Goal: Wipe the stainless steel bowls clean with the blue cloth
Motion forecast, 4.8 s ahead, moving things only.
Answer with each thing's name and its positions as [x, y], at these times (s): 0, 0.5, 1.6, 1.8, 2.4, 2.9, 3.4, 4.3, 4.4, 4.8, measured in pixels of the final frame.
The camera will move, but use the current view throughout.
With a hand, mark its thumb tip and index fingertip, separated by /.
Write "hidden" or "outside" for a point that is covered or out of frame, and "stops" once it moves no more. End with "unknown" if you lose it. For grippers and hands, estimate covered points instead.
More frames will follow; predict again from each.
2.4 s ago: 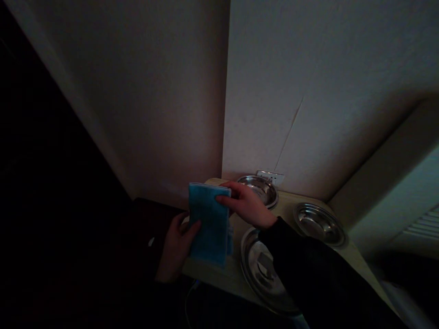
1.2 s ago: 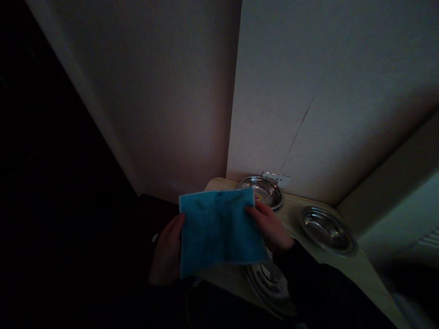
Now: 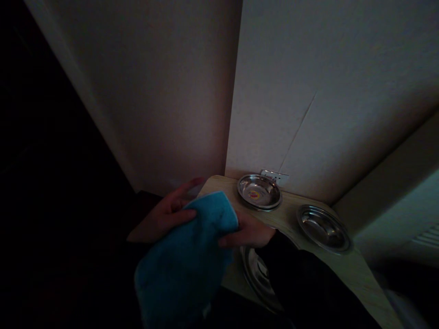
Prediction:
blue cloth: [187, 260] [211, 228] [208, 232] [210, 232] [215, 228] stops
large plain steel bowl: [261, 274] [261, 274] [261, 274] [261, 274] [261, 274] [261, 274] [289, 266] [293, 246] [293, 246] [300, 243]
small nested steel bowls: [324, 228] [324, 228] [324, 228] [324, 228] [324, 228] [324, 228] [324, 228] [321, 227] [320, 227] [333, 228]
left hand: [198, 212]/[201, 184] [191, 217]/[176, 198] [191, 216]/[187, 216] [194, 220]/[190, 216] [207, 234]/[204, 218] [233, 243]/[229, 234] [249, 250]/[245, 239] [255, 232]/[254, 227] [256, 231]/[254, 226] [266, 230]/[263, 224]
right hand: [219, 246]/[203, 230] [229, 208]/[231, 206] [227, 211]/[227, 208] [225, 217]/[226, 210] [224, 225]/[223, 218] [274, 221]/[265, 212] [305, 250]/[294, 250] unknown

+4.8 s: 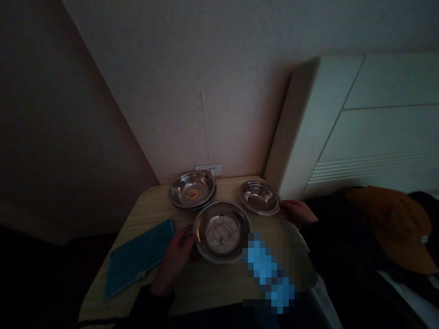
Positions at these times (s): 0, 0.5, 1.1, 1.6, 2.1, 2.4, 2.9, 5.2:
large plain steel bowl: [222, 232] [240, 214] [250, 221] [250, 221] [250, 221] [250, 221] [250, 221] hidden
small nested steel bowls: [261, 198] [271, 187] [254, 191] [247, 205] [247, 207] [247, 208] [247, 207] hidden
left hand: [197, 232]/[198, 225] [219, 217]/[218, 210] [228, 191]/[231, 195] [225, 201]/[230, 205] [226, 204]/[228, 209] [230, 205]/[226, 202] [227, 204]/[228, 212] unknown
right hand: [277, 198]/[275, 197] [292, 193]/[291, 195] [278, 191]/[277, 192] [265, 200]/[264, 201] [262, 204]/[262, 202] [262, 204]/[263, 201] unknown

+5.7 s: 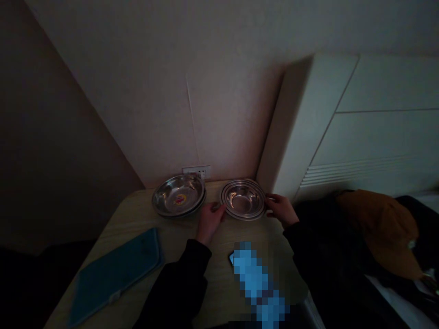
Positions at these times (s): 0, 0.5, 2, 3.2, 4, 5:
steel bowl with yellow sticker: [178, 195] [178, 195] [170, 187] [145, 220] [156, 271] [173, 270]
left hand: [223, 205]/[221, 203] [195, 215]/[195, 222] [151, 207]/[152, 201] [128, 239]/[126, 238] [133, 278]/[141, 266] [157, 277]/[164, 269]
right hand: [261, 196]/[261, 195] [264, 191]/[265, 188] [193, 186]/[195, 184] [183, 212]/[191, 209] [201, 207]/[203, 204] [210, 234]/[207, 225]

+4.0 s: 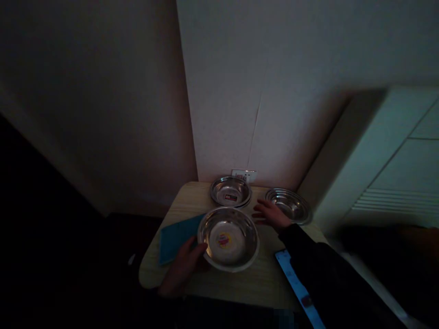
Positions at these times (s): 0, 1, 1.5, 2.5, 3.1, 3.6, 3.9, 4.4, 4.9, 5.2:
blue cloth: [181, 237] [181, 237] [181, 237] [189, 246] [286, 252] [286, 249] [256, 216] [238, 227] [230, 224] [213, 243]
steel bowl with yellow sticker: [228, 239] [240, 243] [239, 244] [239, 244] [239, 244] [237, 245] [235, 248] [232, 248] [228, 247] [217, 232]
left hand: [208, 241]/[208, 236] [223, 246]/[223, 244] [172, 244]/[164, 243] [193, 245]/[194, 229] [218, 228]/[213, 222] [212, 235]/[212, 232] [212, 239]/[213, 235] [211, 238]/[215, 233] [205, 236]/[210, 231] [195, 228]/[198, 221]
right hand: [253, 203]/[252, 202] [260, 227]/[256, 220] [267, 231]/[264, 218] [248, 262]/[248, 227] [291, 235]/[285, 235] [292, 238]/[284, 227] [264, 231]/[258, 217] [229, 241]/[227, 238] [234, 227]/[227, 220] [221, 246]/[209, 245]

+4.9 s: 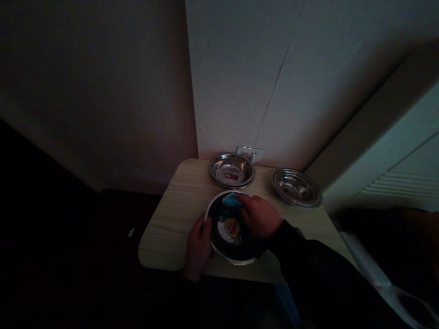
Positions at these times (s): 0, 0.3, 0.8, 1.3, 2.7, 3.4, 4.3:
blue cloth: [237, 205] [218, 224] [219, 196] [242, 208] [295, 201] [301, 194] [249, 221]
steel bowl with yellow sticker: [235, 228] [224, 213] [216, 198] [219, 185] [210, 174] [221, 193] [235, 230]
left hand: [210, 217]/[214, 211] [200, 209]/[202, 200] [191, 206]/[191, 188] [194, 203]/[197, 185] [184, 183]/[189, 184] [200, 196]/[199, 194] [208, 222]/[212, 220]
right hand: [242, 208]/[233, 200] [228, 228]/[214, 226] [225, 208]/[216, 201] [244, 193]/[230, 185] [301, 184]/[292, 177] [311, 180]/[305, 175] [227, 237]/[223, 234]

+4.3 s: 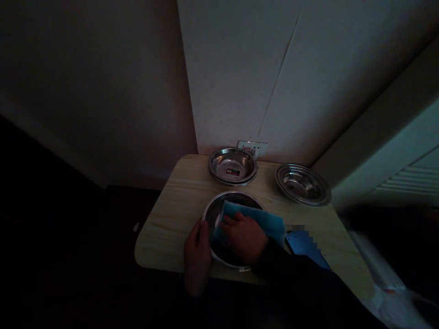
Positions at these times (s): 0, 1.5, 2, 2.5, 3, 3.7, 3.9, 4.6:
blue cloth: [250, 220] [243, 229] [245, 230] [226, 216] [227, 218] [227, 216] [231, 204] [235, 203]
steel bowl with yellow sticker: [235, 230] [236, 226] [239, 227] [244, 233] [250, 240] stops
right hand: [226, 238]/[222, 235] [226, 244]/[220, 243] [231, 248]/[214, 239] [219, 233]/[204, 221] [228, 229]/[210, 217] [230, 226]/[216, 214] [230, 225]/[217, 212] [238, 221]/[222, 208]

